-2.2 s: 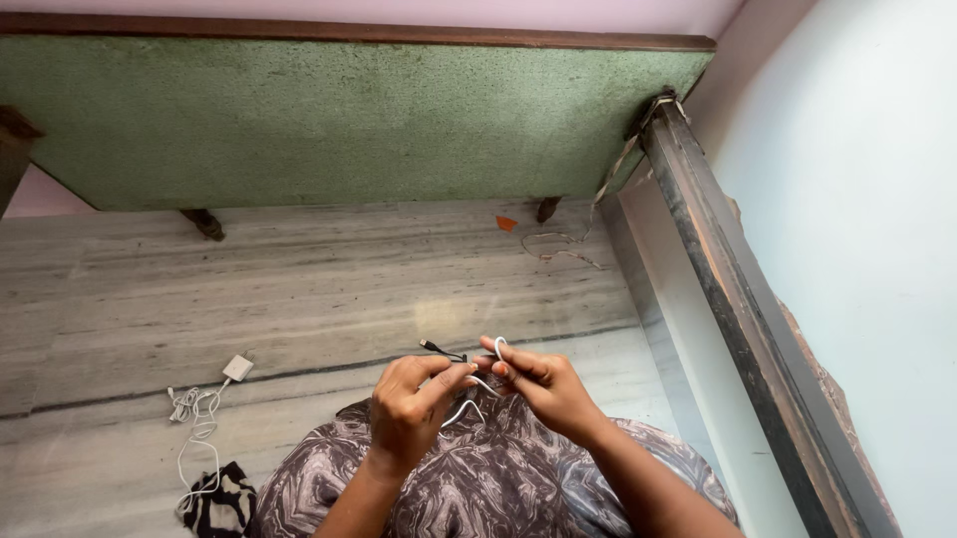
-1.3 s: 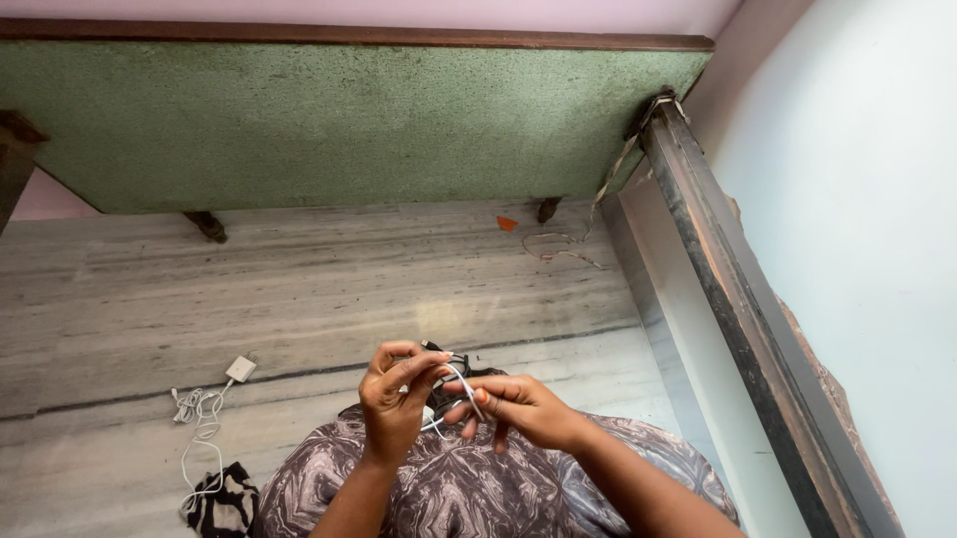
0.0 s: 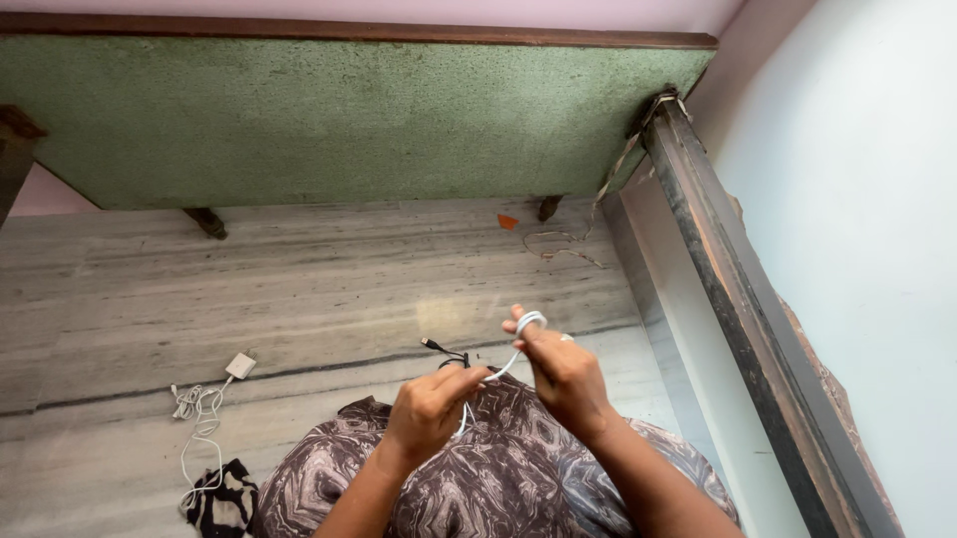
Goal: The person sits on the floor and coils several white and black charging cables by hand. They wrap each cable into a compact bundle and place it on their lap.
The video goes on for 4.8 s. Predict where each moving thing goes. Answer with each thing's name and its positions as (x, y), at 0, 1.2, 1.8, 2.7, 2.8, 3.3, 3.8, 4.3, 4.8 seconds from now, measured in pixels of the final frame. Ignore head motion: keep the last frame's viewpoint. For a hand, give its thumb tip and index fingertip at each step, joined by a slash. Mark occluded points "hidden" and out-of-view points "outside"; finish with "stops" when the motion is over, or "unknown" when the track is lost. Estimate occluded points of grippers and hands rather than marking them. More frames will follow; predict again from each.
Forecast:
white charger with cable: (526, 327) (480, 400) (555, 321) (474, 387) (476, 395) (529, 353) (538, 323) (469, 377) (477, 390)
left hand: (480, 382)/(490, 373) (458, 364)/(472, 350) (504, 406)/(515, 383) (454, 377)/(450, 363) (454, 378)/(452, 363) (490, 388)/(491, 383) (478, 391)/(481, 392) (449, 366)/(455, 354) (464, 369)/(478, 364)
right hand: (524, 342)/(513, 309) (494, 401)/(461, 402) (557, 333)/(550, 296) (485, 397)/(460, 393) (487, 400)/(459, 401) (543, 365)/(509, 340) (541, 332)/(535, 297) (470, 391)/(450, 369) (486, 414)/(457, 383)

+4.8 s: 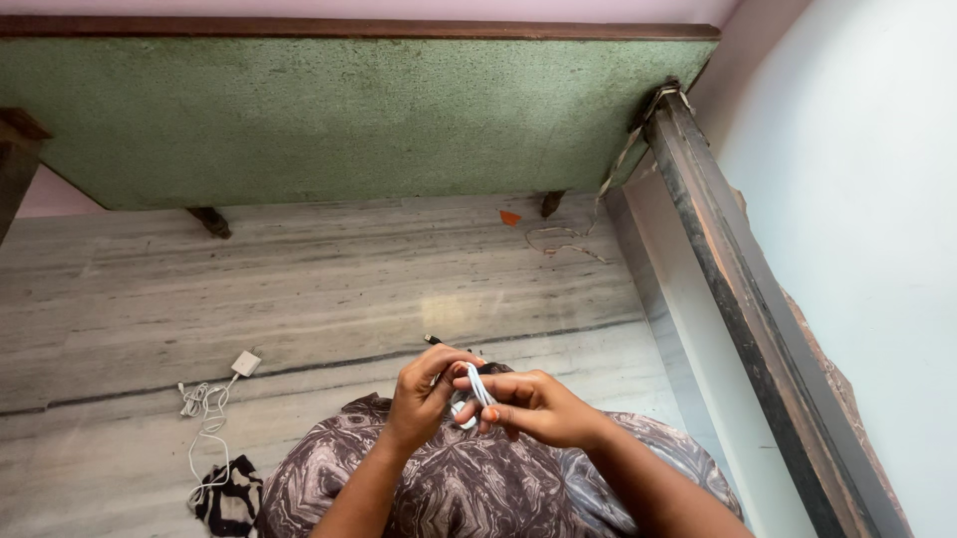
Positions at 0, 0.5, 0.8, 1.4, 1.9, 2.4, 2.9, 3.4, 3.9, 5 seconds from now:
white charger with cable: (477, 387) (508, 353) (540, 324) (483, 349) (467, 386) (492, 357) (502, 345) (478, 359) stops
left hand: (464, 366)/(477, 361) (491, 385)/(503, 376) (504, 397)/(515, 378) (460, 366)/(455, 353) (459, 370)/(468, 356) (470, 374)/(483, 358) (485, 386)/(483, 330) (477, 377)/(478, 334) (476, 372)/(485, 351) (469, 368)/(473, 340)
right hand: (485, 410)/(457, 380) (507, 383)/(490, 346) (529, 348)/(525, 308) (496, 380)/(475, 345) (471, 404)/(453, 401) (506, 371)/(475, 365) (501, 371)/(487, 338) (488, 388)/(476, 373) (478, 392)/(473, 372) (482, 386)/(465, 358)

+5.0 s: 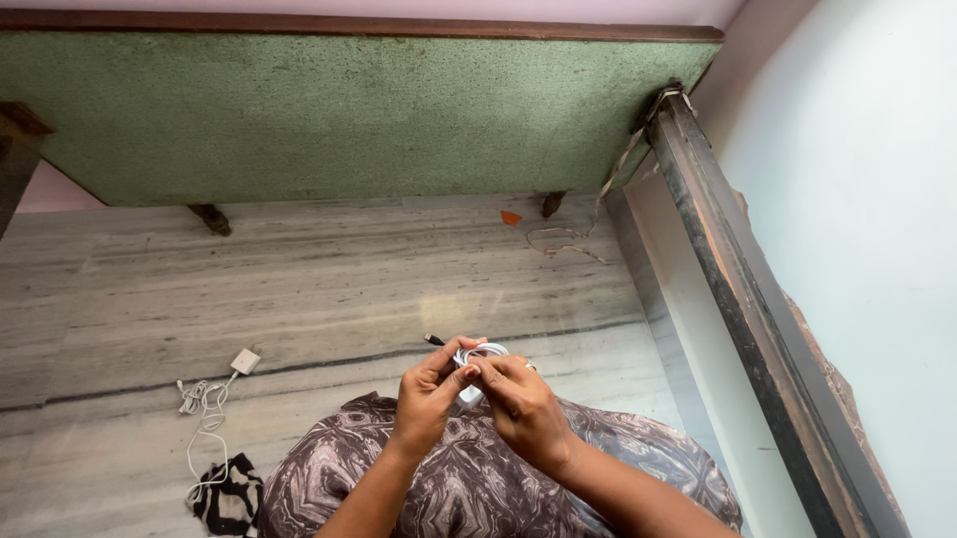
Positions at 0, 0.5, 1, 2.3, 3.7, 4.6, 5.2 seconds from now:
white charger with cable: (477, 357) (464, 358) (477, 353) (465, 361) (483, 357) (488, 378) (491, 328)
left hand: (471, 367)/(476, 339) (461, 360)/(466, 336) (469, 360)/(459, 318) (467, 360)/(465, 336) (477, 371)/(478, 330) (484, 378)/(483, 352) (472, 332)/(480, 342)
right hand: (485, 386)/(468, 358) (487, 380)/(467, 353) (491, 371)/(472, 340) (479, 377)/(480, 331) (505, 368)/(485, 333) (493, 365)/(491, 352) (498, 367)/(491, 344)

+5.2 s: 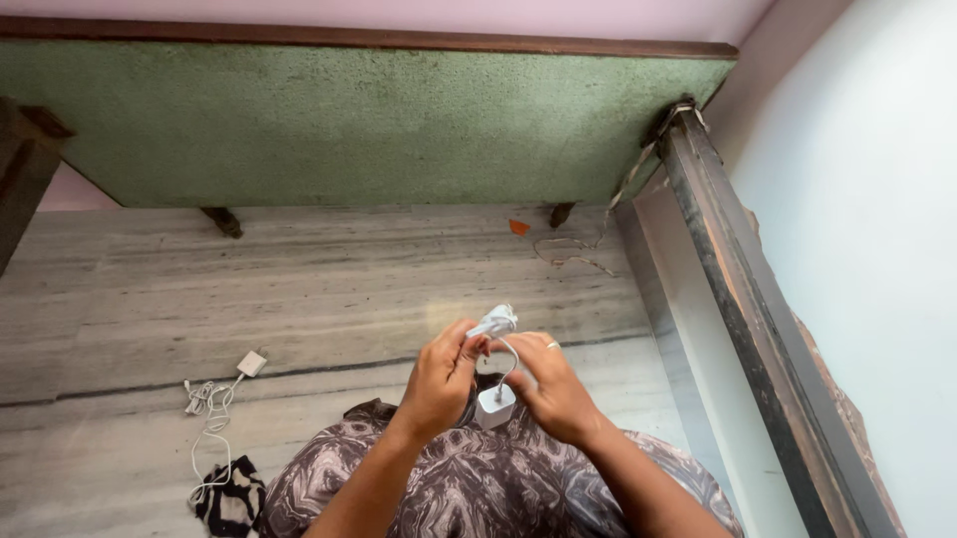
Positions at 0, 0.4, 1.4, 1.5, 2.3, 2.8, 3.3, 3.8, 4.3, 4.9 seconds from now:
white charger with cable: (496, 335) (459, 318) (493, 337) (491, 334) (508, 370) (516, 388) (493, 363) (498, 359) (509, 381) (501, 362)
left hand: (477, 338)/(485, 349) (439, 321)/(448, 324) (482, 345)/(484, 349) (480, 340)/(489, 343) (491, 375)/(514, 378) (503, 407)/(502, 413) (475, 365)/(467, 366) (478, 345)/(479, 328) (469, 376)/(489, 348) (484, 364)/(495, 358)
right hand: (502, 375)/(496, 351) (496, 369)/(487, 378) (495, 372)/(492, 358) (489, 376)/(491, 365) (516, 390)/(508, 359) (527, 388)/(502, 322) (496, 383)/(489, 349) (512, 379)/(530, 346) (513, 382)/(504, 355) (512, 376)/(508, 344)

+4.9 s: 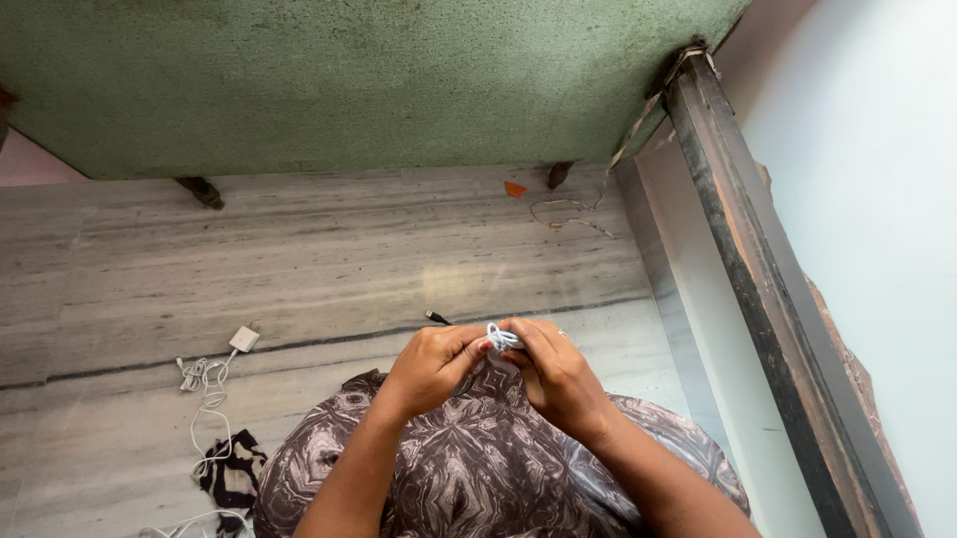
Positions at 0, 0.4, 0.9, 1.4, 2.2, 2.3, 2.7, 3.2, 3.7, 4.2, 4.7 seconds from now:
white charger with cable: (502, 339) (503, 332) (321, 330) hidden hidden hidden hidden hidden hidden hidden hidden
black USB cable: (440, 318) (440, 318) (440, 318) (440, 318) (489, 385) (499, 368) (472, 460) (560, 394) (584, 303) hidden hidden
left hand: (484, 342)/(495, 335) (515, 357)/(507, 317) (314, 335)/(317, 321) (262, 504)/(263, 496) (276, 439)/(288, 422) (309, 376)/(323, 340) (488, 307)/(484, 295) (476, 320)/(496, 308) (423, 316)/(419, 308) (486, 326)/(506, 341) (501, 350)/(514, 337)
right hand: (514, 354)/(509, 320) (517, 347)/(515, 310) (498, 340)/(507, 303) (476, 379)/(479, 368) (490, 352)/(493, 348) (498, 324)/(504, 311) (535, 292)/(513, 278) (595, 252)/(589, 240) (704, 222)/(705, 210) (508, 327)/(492, 305) (526, 310)/(519, 280)

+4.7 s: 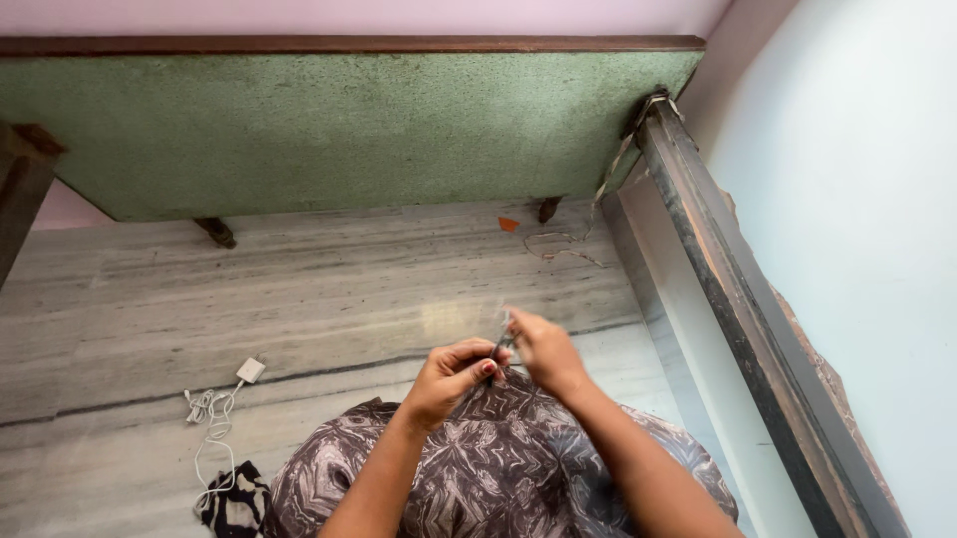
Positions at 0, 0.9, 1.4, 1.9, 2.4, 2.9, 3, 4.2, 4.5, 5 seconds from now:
black USB cable: (498, 351) (483, 327) (491, 338) (488, 330) (486, 333) (484, 341) (486, 338) (494, 346) (485, 363) (483, 343)
left hand: (493, 365)/(504, 354) (482, 352)/(486, 335) (483, 362)/(497, 358) (479, 353)/(496, 341) (486, 356)/(497, 344) (474, 354)/(473, 336) (474, 350)/(472, 319) (479, 366)/(497, 326) (478, 381)/(489, 344) (479, 356)/(488, 328)
right hand: (515, 330)/(508, 303) (491, 356)/(498, 341) (512, 332)/(484, 335) (502, 341)/(487, 331) (493, 364)/(486, 326) (482, 367)/(471, 352) (482, 362)/(476, 353) (486, 362)/(488, 355) (481, 381)/(478, 394) (486, 364)/(492, 375)

